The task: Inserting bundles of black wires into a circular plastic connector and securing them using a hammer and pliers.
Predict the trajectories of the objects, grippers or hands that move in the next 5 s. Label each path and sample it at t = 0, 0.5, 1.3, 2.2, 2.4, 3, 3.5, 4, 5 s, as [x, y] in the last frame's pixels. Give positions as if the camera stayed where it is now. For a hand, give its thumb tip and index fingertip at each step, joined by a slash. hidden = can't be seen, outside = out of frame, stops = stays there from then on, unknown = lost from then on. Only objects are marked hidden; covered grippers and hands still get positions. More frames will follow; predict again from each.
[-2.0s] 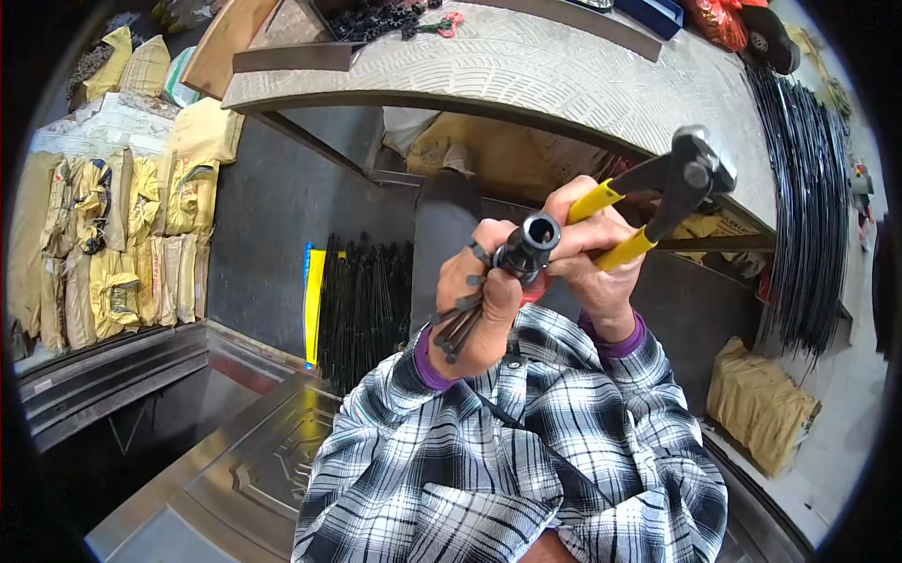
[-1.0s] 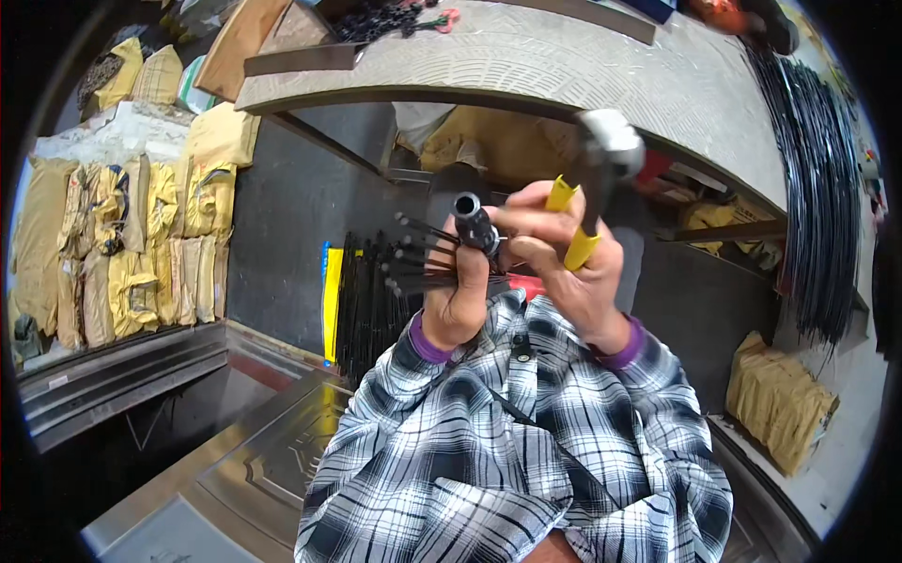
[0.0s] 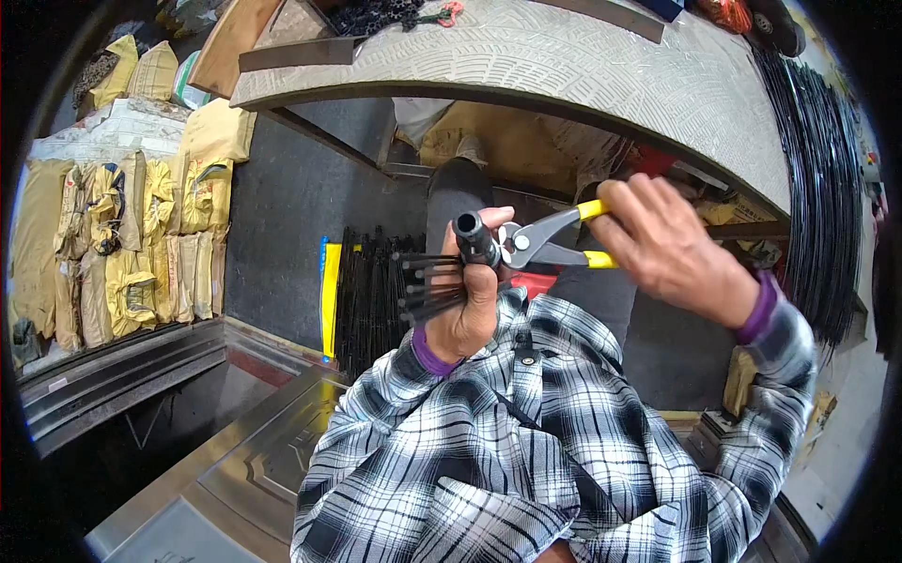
yellow-handled end-cutting pliers: [555, 242] [588, 269] [583, 253] [649, 69] stops
bundle of black wire ribs with tubular hub: [459, 267] [455, 272] [460, 256] [725, 215] [572, 217] [556, 226] [499, 230] [603, 156] [682, 163]
round black plastic connector: hidden hidden hidden hidden hidden hidden hidden [618, 114] [700, 150]
left hand: [485, 270]/[502, 208] [471, 279]/[513, 246] [478, 256]/[513, 214] [546, 214]/[535, 197] [577, 245]/[558, 176] [565, 232]/[549, 214] [513, 244]/[521, 229] [623, 181]/[612, 130] [691, 184]/[680, 141]
right hand: [619, 242]/[613, 223] [649, 313]/[625, 294] [634, 291]/[607, 268] [703, 210]/[666, 184] [527, 233]/[525, 232] [550, 251]/[563, 232] [450, 0]/outside [634, 122]/[624, 98] [692, 163]/[706, 145]

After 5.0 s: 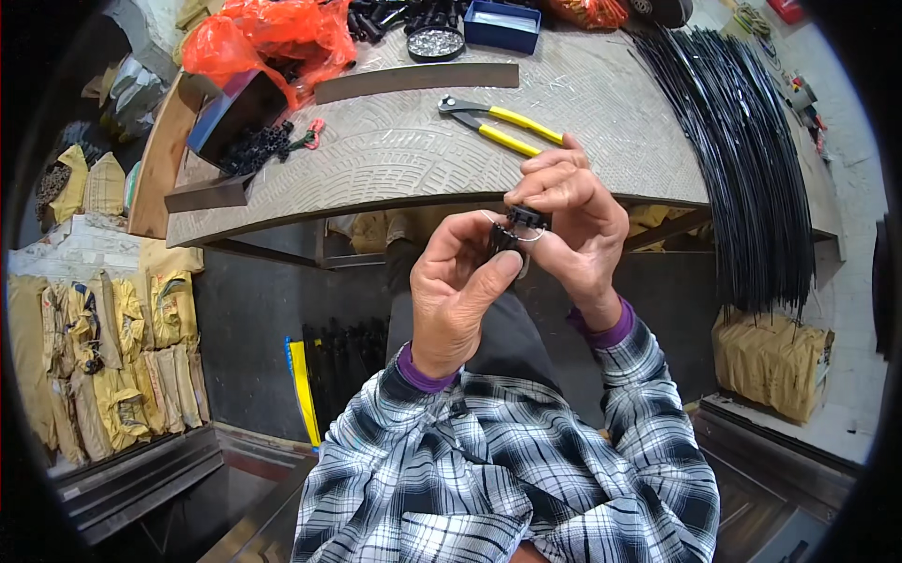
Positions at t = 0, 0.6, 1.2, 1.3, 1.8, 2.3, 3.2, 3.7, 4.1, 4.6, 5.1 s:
bundle of black wire ribs with tubular hub: [505, 245] [516, 236] [494, 249] [490, 249] [487, 267] [461, 309] [393, 382] [378, 351] [373, 319] [368, 374] [385, 376]
round black plastic connector: [528, 218] [544, 213] [507, 220] [507, 221] [508, 234] [463, 280] [387, 370] [371, 338] [365, 306] [359, 367] [378, 369]
left hand: [517, 263]/[500, 221] [526, 255]/[513, 215] [504, 270]/[494, 224] [504, 272]/[491, 223] [506, 272]/[485, 217] [463, 304]/[448, 266] [372, 402]/[388, 347] [367, 361]/[372, 323] [378, 329]/[355, 289] [387, 379]/[362, 337] [415, 403]/[403, 359]
right hand: [525, 233]/[531, 212] [530, 223]/[544, 201] [519, 224]/[508, 205] [514, 226]/[507, 207] [497, 257]/[512, 234] [485, 298]/[480, 281] [415, 403]/[429, 356] [380, 353]/[382, 316] [381, 325]/[373, 283] [395, 352]/[378, 342] [441, 353]/[416, 347]

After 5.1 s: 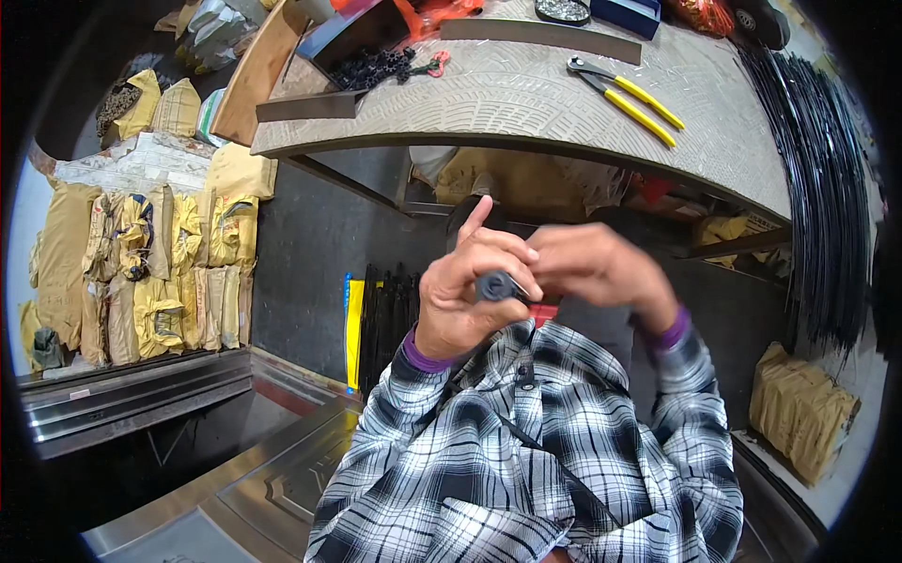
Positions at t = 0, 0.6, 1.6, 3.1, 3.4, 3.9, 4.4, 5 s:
yellow-handled end-cutting pliers: [623, 97] [625, 86] [579, 254] [616, 354] [601, 303] [584, 283] [573, 267] [616, 104]
bundle of black wire ribs with tubular hub: [499, 294] [484, 284] [499, 273] [539, 339] [533, 308] [516, 291] [505, 273] [485, 248]
round black plastic connector: [493, 286] [476, 263] [496, 257] [544, 329] [533, 296] [516, 276] [505, 260] [484, 238]
left hand: [529, 326]/[519, 281] [464, 287]/[508, 275] [493, 278]/[519, 234] [553, 375]/[591, 308] [569, 350]/[578, 281] [526, 310]/[545, 248] [501, 272]/[539, 236] [472, 244]/[506, 213]
right hand: [545, 291]/[526, 277] [642, 104]/[658, 108] [621, 239]/[597, 218] [659, 372]/[624, 347] [631, 327]/[621, 291] [623, 300]/[601, 274] [607, 281]/[593, 257] [602, 132]/[588, 147]

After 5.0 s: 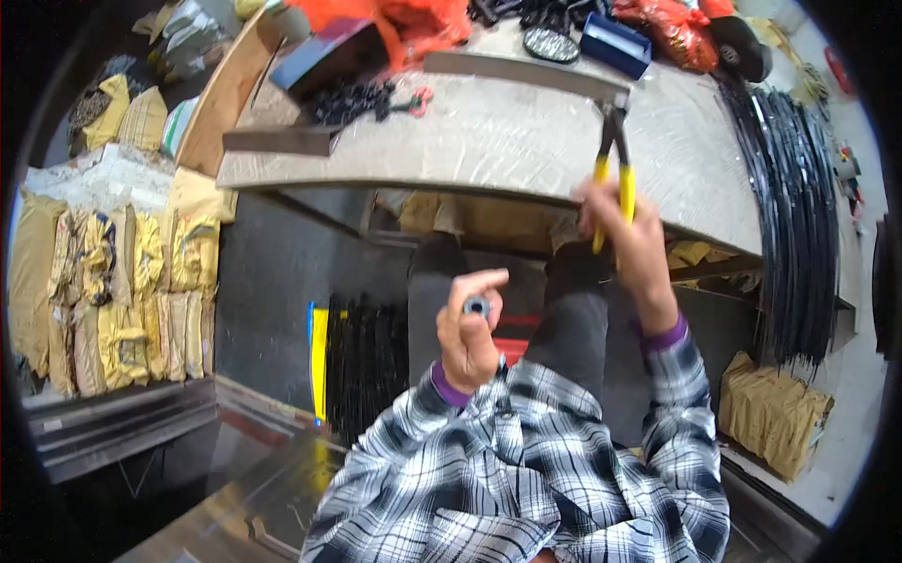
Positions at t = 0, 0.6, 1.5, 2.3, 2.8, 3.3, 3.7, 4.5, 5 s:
yellow-handled end-cutting pliers: [613, 162] [537, 21] [632, 265] [627, 317] [624, 345] [618, 348] [599, 349] [604, 339] [593, 337]
bundle of black wire ribs with tubular hub: [476, 317] [467, 299] [499, 361] [505, 395] [498, 398] [491, 397] [481, 397] hidden hidden
round black plastic connector: [475, 307] [468, 290] [499, 349] [504, 383] [496, 387] [489, 384] [478, 385] hidden hidden
left hand: [467, 320]/[495, 275] [457, 296]/[495, 270] [477, 365]/[522, 324] [489, 420]/[519, 352] [478, 415]/[517, 359] [473, 414]/[509, 360] [468, 419]/[498, 352] unknown
right hand: [596, 191]/[579, 203] [551, 44]/[556, 38] [521, 356]/[527, 330] [527, 396]/[531, 366] [515, 396]/[523, 374] [506, 402]/[512, 375] [497, 387]/[506, 362] [489, 379]/[498, 364] [487, 391]/[497, 368]

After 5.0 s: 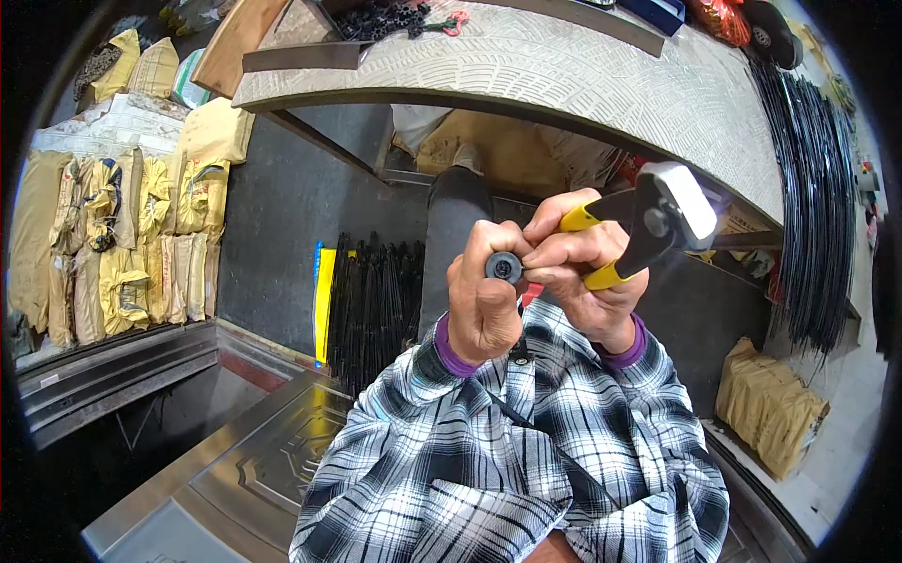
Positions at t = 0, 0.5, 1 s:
yellow-handled end-cutting pliers: [637, 228] [633, 218] [658, 254]

